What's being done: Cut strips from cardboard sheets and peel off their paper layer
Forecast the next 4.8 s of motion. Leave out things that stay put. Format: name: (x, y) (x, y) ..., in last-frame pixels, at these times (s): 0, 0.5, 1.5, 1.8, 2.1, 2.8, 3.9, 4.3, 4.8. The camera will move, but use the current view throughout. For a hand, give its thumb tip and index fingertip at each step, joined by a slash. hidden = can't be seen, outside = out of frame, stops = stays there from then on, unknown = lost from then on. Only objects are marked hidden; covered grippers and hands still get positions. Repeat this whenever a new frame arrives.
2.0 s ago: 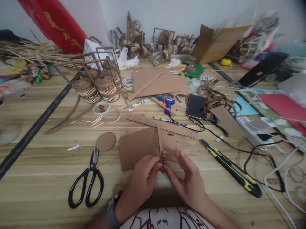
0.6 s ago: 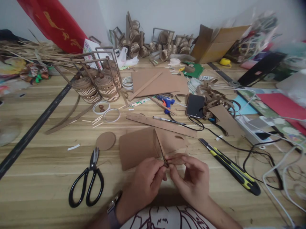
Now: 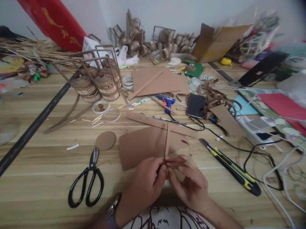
narrow cardboard strip with partly peeled paper: (167, 150) (164, 154) (165, 156) (166, 154) stops
left hand: (162, 164)/(164, 175) (164, 164)/(165, 176) (167, 165)/(168, 173) (166, 164)/(168, 176) (165, 163)/(166, 177) (165, 164)/(168, 176) (165, 163)/(168, 176) (165, 163)/(169, 169) (166, 163)/(169, 175)
right hand: (171, 169)/(171, 172) (174, 165)/(184, 161) (175, 166)/(180, 167) (174, 169)/(175, 176) (174, 165)/(179, 170) (171, 162)/(172, 156) (178, 163)/(186, 159) (172, 167)/(174, 162) (177, 162)/(185, 161)

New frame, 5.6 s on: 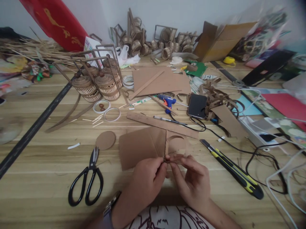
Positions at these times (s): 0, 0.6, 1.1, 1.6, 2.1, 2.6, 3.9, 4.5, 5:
narrow cardboard strip with partly peeled paper: (166, 156) (165, 157) (165, 156) (166, 161) (166, 158) (164, 156) (166, 158) (164, 153) (168, 136)
left hand: (164, 163)/(167, 174) (166, 163)/(168, 176) (165, 163)/(167, 175) (165, 166)/(164, 180) (164, 165)/(165, 176) (163, 162)/(165, 174) (164, 164)/(165, 175) (161, 162)/(160, 173) (136, 138)/(154, 147)
right hand: (172, 164)/(176, 160) (176, 163)/(183, 160) (171, 165)/(171, 161) (176, 163)/(183, 164) (173, 167)/(174, 173) (170, 166)/(178, 155) (173, 169)/(179, 160) (173, 160)/(175, 158) (183, 148)/(184, 153)

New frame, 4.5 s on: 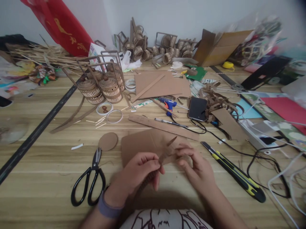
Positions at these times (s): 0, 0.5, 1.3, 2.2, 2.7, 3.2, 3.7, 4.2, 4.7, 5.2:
narrow cardboard strip with partly peeled paper: (165, 153) (169, 137) (140, 137) (142, 129) (144, 132) (146, 132) (147, 132) (147, 132) (147, 132) (159, 132)
left hand: (163, 162)/(161, 173) (139, 139)/(156, 148) (157, 147)/(157, 150) (161, 152)/(161, 149) (161, 152)/(160, 150) (163, 153)/(162, 151) (163, 153)/(162, 154) (163, 154)/(162, 155) (163, 155)/(161, 154) (166, 155)/(165, 155)
right hand: (174, 160)/(176, 158) (184, 149)/(185, 155) unknown

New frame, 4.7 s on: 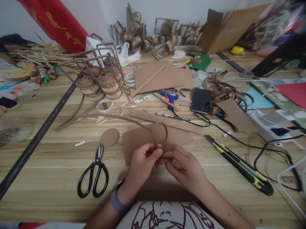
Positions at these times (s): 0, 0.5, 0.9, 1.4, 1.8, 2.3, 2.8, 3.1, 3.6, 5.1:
narrow cardboard strip with partly peeled paper: (147, 127) (160, 126) (161, 130) (163, 129) (160, 131) (163, 132) (166, 134) (167, 133) (170, 135) (170, 129)
left hand: (164, 149)/(162, 149) (167, 149)/(167, 149) (162, 157)/(166, 161) (162, 159)/(165, 162) (160, 160)/(162, 163) (159, 161)/(161, 165) (160, 166)/(162, 169) (165, 160)/(163, 164) (161, 161)/(163, 168) (167, 158)/(169, 162)
right hand: (167, 158)/(163, 161) (172, 157)/(171, 163) (172, 155)/(171, 160) (168, 156)/(167, 160) (165, 157)/(165, 162) (168, 159)/(167, 164) (173, 165)/(172, 168) (172, 158)/(172, 163) (173, 163)/(173, 166) (173, 160)/(168, 159)

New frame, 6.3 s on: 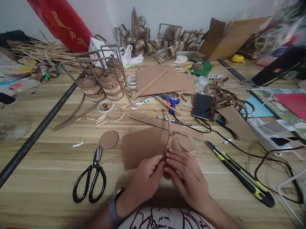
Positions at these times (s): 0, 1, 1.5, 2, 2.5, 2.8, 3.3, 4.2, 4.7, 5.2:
narrow cardboard strip with partly peeled paper: (170, 135) (170, 137) (167, 140) (162, 142) (160, 142) (161, 141) (164, 137) (171, 138) stops
left hand: (165, 161)/(168, 173) (169, 159)/(169, 174) (165, 159)/(167, 183) (164, 163)/(164, 188) (168, 166)/(164, 188) (170, 166)/(167, 184) (168, 162)/(166, 177) (165, 167)/(166, 176) (167, 165)/(166, 178) (169, 168)/(167, 181)
right hand: (170, 167)/(165, 163) (174, 161)/(169, 159) (173, 167)/(167, 164) (172, 173)/(166, 169) (174, 168)/(170, 172) (177, 165)/(174, 168) (171, 165)/(168, 162) (174, 168)/(165, 167) (174, 165)/(169, 166) (176, 169)/(168, 168)

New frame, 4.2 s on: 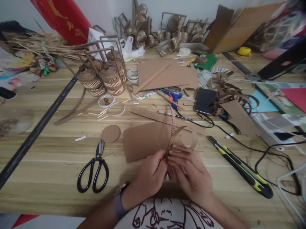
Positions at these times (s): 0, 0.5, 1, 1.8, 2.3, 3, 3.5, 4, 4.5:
narrow cardboard strip with partly peeled paper: (173, 132) (171, 134) (171, 134) (169, 135) (172, 136) (172, 136) (170, 138) (171, 138) (170, 141)
left hand: (167, 160)/(167, 169) (168, 159)/(168, 170) (170, 161)/(169, 173) (172, 159)/(174, 170) (172, 160)/(172, 174) (171, 158)/(171, 169) (171, 160)/(172, 174) (172, 157)/(171, 169) (173, 161)/(173, 175)
right hand: (175, 161)/(167, 159) (176, 158)/(171, 159) (178, 161)/(170, 161) (178, 162)/(171, 163) (178, 160)/(172, 160) (175, 161)/(170, 159) (178, 160)/(173, 160) (175, 161)/(170, 158) (179, 160)/(174, 160)

